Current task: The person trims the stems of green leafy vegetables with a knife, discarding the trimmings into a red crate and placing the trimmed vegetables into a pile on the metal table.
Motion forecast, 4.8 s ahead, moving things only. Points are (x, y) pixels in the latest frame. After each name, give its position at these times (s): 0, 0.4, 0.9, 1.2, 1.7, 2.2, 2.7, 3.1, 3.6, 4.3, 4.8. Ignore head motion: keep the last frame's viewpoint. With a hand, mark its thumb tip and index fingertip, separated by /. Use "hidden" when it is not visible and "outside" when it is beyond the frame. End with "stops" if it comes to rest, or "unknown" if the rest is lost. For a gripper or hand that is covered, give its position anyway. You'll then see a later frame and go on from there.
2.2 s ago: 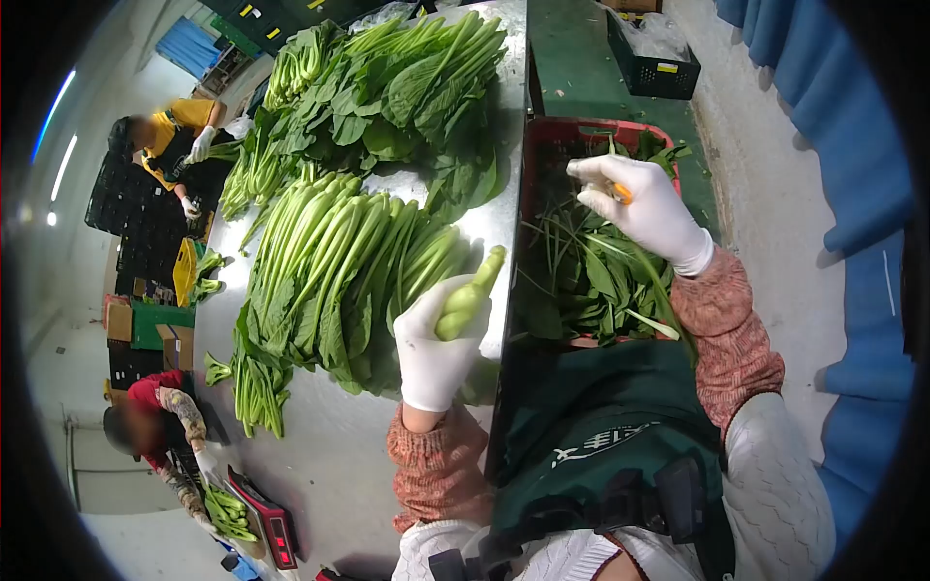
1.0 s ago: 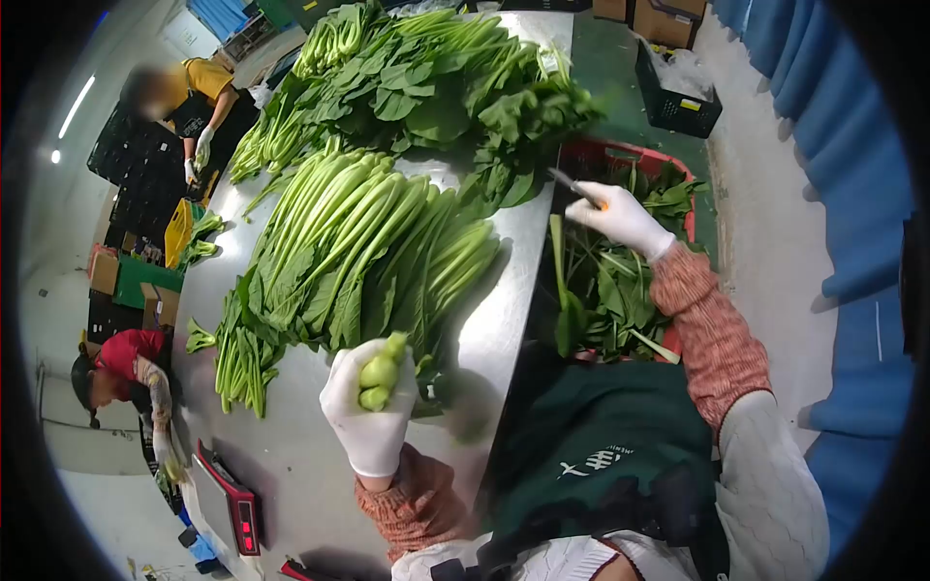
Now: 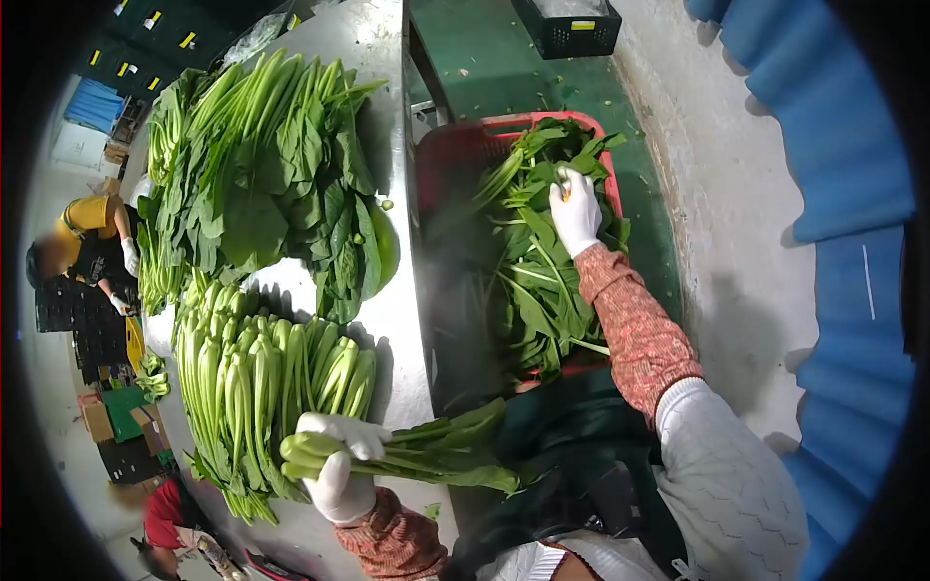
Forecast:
orange-handled knife: (564, 189) (576, 263) (585, 400) (595, 353) (581, 257) (592, 256) (595, 462) (601, 388) (576, 379) (584, 270) (515, 207)
bunch of leafy greens: (400, 453) (428, 429) (497, 364) (482, 384) (482, 385) (488, 391) (494, 405) (510, 421) (516, 409) (446, 459) (437, 398)
left hand: (339, 456)/(332, 429) (411, 412)/(398, 398) (450, 327)/(450, 302) (499, 374)/(484, 348) (508, 389)/(491, 354) (494, 380)/(485, 349) (431, 371)/(435, 338) (522, 428)/(504, 391) (538, 403)/(509, 381) (406, 449)/(387, 404) (417, 392)/(408, 363)
right hand: (554, 187)/(561, 176) (535, 218)/(535, 218) (561, 395)/(553, 376) (576, 358)/(569, 332) (570, 256)/(576, 253) (560, 252)/(571, 257) (573, 459)/(579, 451) (587, 378)/(578, 358) (542, 396)/(541, 366) (572, 277)/(580, 269) (500, 176)/(504, 184)

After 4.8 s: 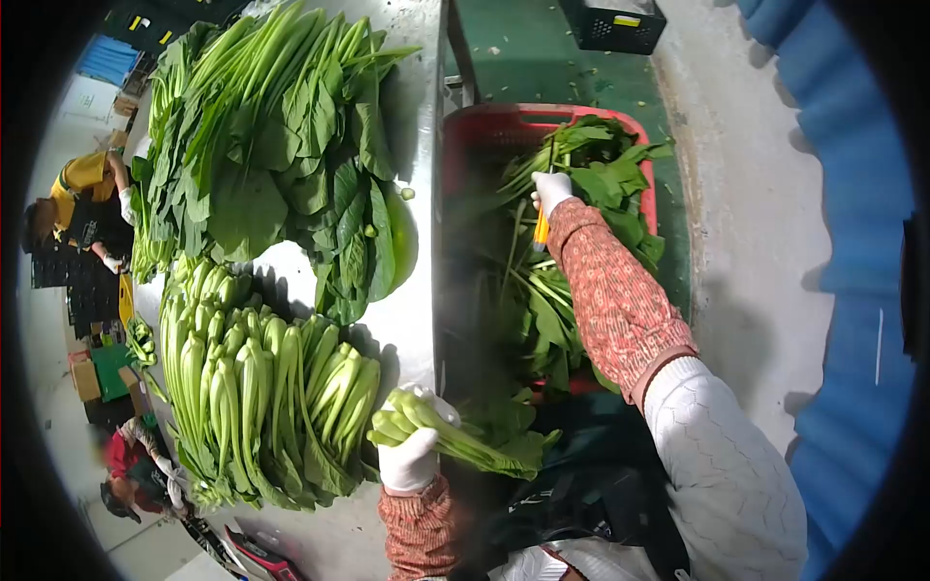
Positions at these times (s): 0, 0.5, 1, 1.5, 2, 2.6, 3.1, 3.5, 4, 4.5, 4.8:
orange-handled knife: (545, 206) (561, 196) (591, 422) (617, 415) (630, 505) (656, 404) (634, 514) (680, 381) (632, 372) (620, 390) (617, 393)
bunch of leafy greens: (453, 436) (454, 398) (512, 486) (556, 545) outside outside (494, 552) outside (264, 538) (211, 498) (206, 485)
left hand: (432, 430)/(421, 391) (452, 415)/(436, 373) (532, 473)/(511, 412) (573, 484)/(568, 477) (560, 536)/(557, 533) (568, 553)/(574, 559) (580, 538)/(586, 537) outside/(235, 572) (266, 561)/(260, 546) (236, 529)/(231, 531) (208, 503)/(217, 488)
right hand: (532, 171)/(536, 179) (535, 179)/(539, 190) (548, 429)/(571, 421) (615, 409)/(608, 377) (602, 508)/(581, 494) (653, 402)/(647, 379) (582, 524)/(594, 510) (651, 382)/(670, 346) (614, 375)/(620, 353) (603, 392)/(610, 372) (600, 397)/(607, 378)

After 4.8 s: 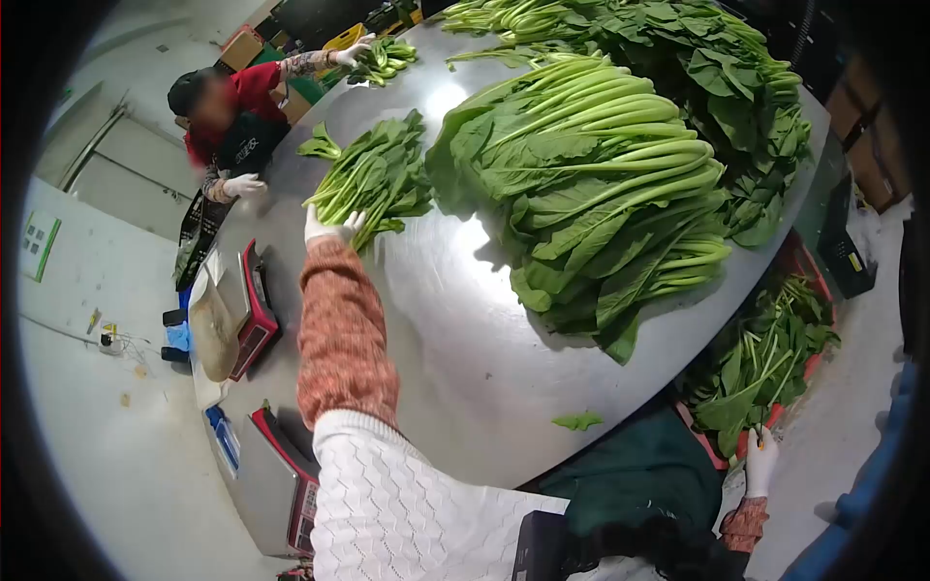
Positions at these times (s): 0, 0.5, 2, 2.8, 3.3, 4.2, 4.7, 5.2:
orange-handled knife: (760, 439) hidden hidden (763, 335) (774, 363) (794, 441) (788, 404) (783, 380)
bunch of leafy greens: hidden hidden hidden hidden hidden (794, 403) (798, 402) (773, 384)
left hand: (311, 197)/(331, 201) (336, 195)/(345, 185) (660, 385)/(663, 341) (663, 386)/(668, 342) (658, 387)/(654, 342) (828, 378)/(828, 357) (807, 399)/(812, 381) (795, 360)/(791, 361)
right hand: (753, 432)/(759, 426) (742, 428)/(749, 417) (782, 280)/(782, 282) (767, 303)/(761, 307) (740, 270)/(737, 274) (787, 434)/(791, 406) (809, 394)/(815, 379) (781, 374)/(772, 376)

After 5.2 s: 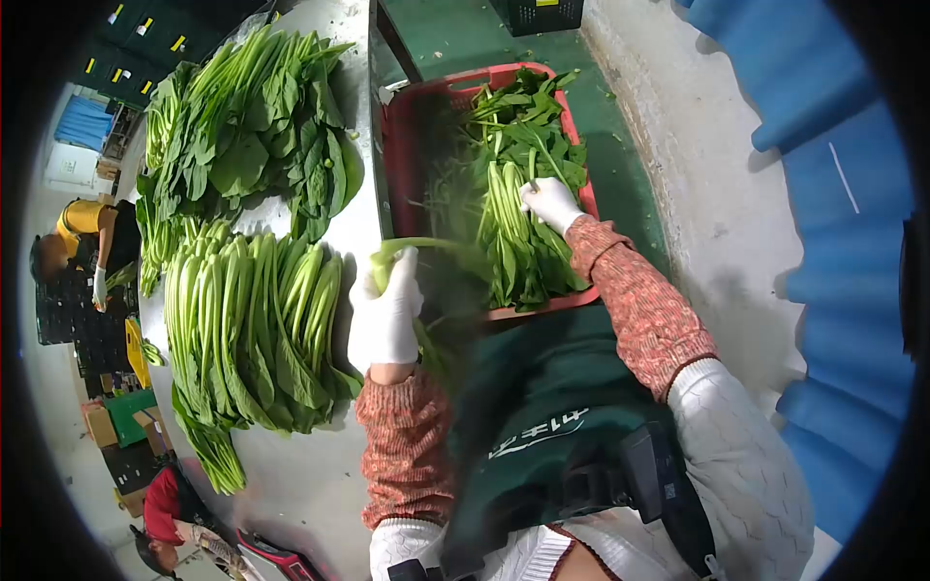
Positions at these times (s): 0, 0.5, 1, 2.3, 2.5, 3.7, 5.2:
orange-handled knife: (533, 189) (534, 197) (536, 213) (531, 195) (518, 229) (528, 158) (522, 223)
bunch of leafy greens: (414, 298) (431, 259) (474, 232) (432, 224) (446, 208) (417, 352) (436, 284)
left hand: (408, 252)/(410, 256) (427, 234)/(437, 244) (497, 241)/(472, 218) (472, 224)/(452, 209) (486, 223)/(452, 189) (407, 285)/(389, 245) (459, 265)/(439, 225)
right hand: (523, 190)/(522, 200) (481, 181)/(497, 180) (505, 222)/(505, 219) (499, 199)/(510, 183) (486, 236)/(494, 206) (468, 179)/(483, 178) (480, 237)/(467, 240)

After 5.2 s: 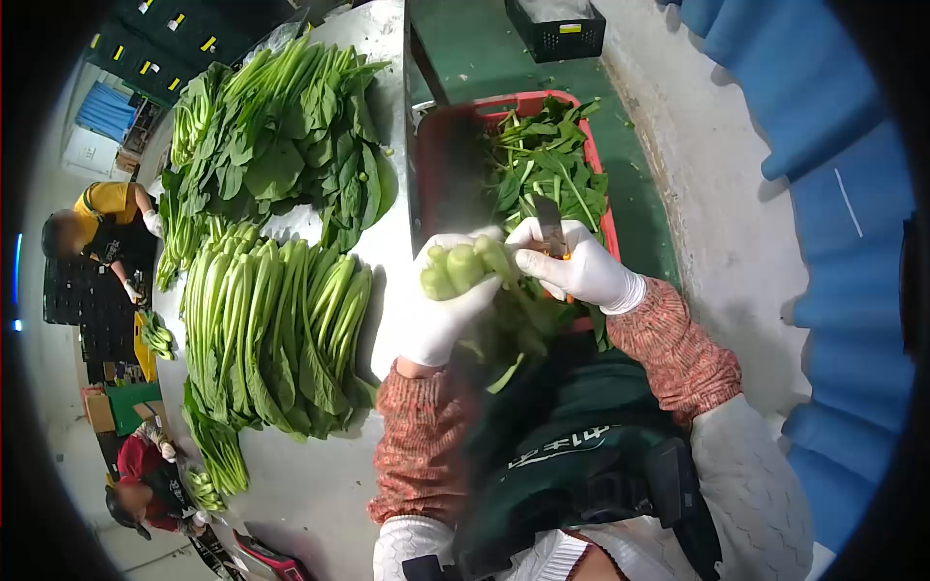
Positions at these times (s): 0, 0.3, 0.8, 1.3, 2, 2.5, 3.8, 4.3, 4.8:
orange-handled knife: (557, 244) (557, 246) (561, 230) (583, 241) (581, 264) (560, 273) (401, 344) (445, 347) (417, 343)
bunch of leafy greens: (487, 293) (499, 318) (485, 347) (359, 365) (199, 458) (169, 496) (169, 496) hidden hidden
large handful of leafy greens: hidden hidden hidden (347, 316) (347, 316) (347, 316) (352, 406) (372, 420) (372, 420)
small bunch of leafy greens: hidden hidden hidden hidden hidden hidden hidden (311, 382) (216, 400)
left hand: (497, 280)/(480, 242) (499, 296)/(478, 259) (494, 306)/(473, 278) (247, 355)/(252, 323) (210, 519)/(213, 497) (192, 388)/(166, 378) (348, 399)/(329, 384) (319, 391)/(305, 390) (218, 407)/(195, 384)
right hand: (518, 256)/(505, 258) (521, 256)/(505, 245) (560, 234)/(550, 220) (572, 242)/(574, 247) (565, 268)/(564, 271) (544, 277)/(545, 280) (372, 350)/(370, 336) (422, 354)/(423, 357) (396, 344)/(378, 327)

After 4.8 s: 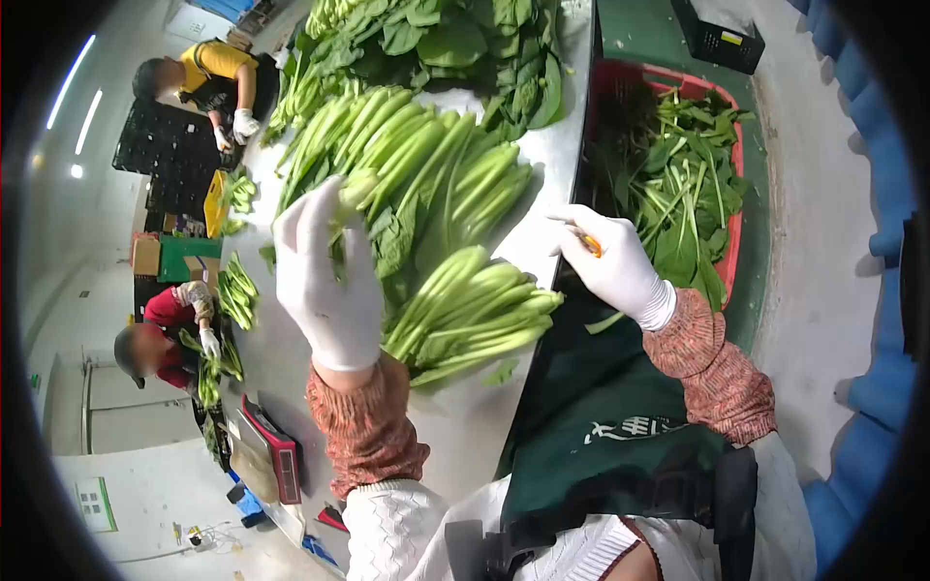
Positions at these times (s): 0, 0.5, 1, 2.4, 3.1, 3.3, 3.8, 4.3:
orange-handled knife: (586, 241) (684, 160) (628, 221) (722, 199) (565, 263) (515, 268) (469, 241) (497, 217)
small bunch of leafy greens: (349, 211) (522, 156) (413, 298) (419, 194) (266, 395) (291, 389) (398, 299) (402, 257)
left hand: (342, 223)/(334, 178) (528, 157)/(522, 122) (444, 290)/(433, 274) (332, 168)/(292, 90) (234, 394)/(218, 367) (311, 373)/(295, 356) (421, 292)/(398, 256) (421, 251)/(373, 181)
right hand: (565, 235)/(550, 212) (671, 153)/(659, 160) (613, 224)/(601, 218) (710, 172)/(703, 188) (547, 269)/(541, 255) (508, 275)/(504, 259) (439, 268)/(442, 259) (496, 198)/(485, 149)

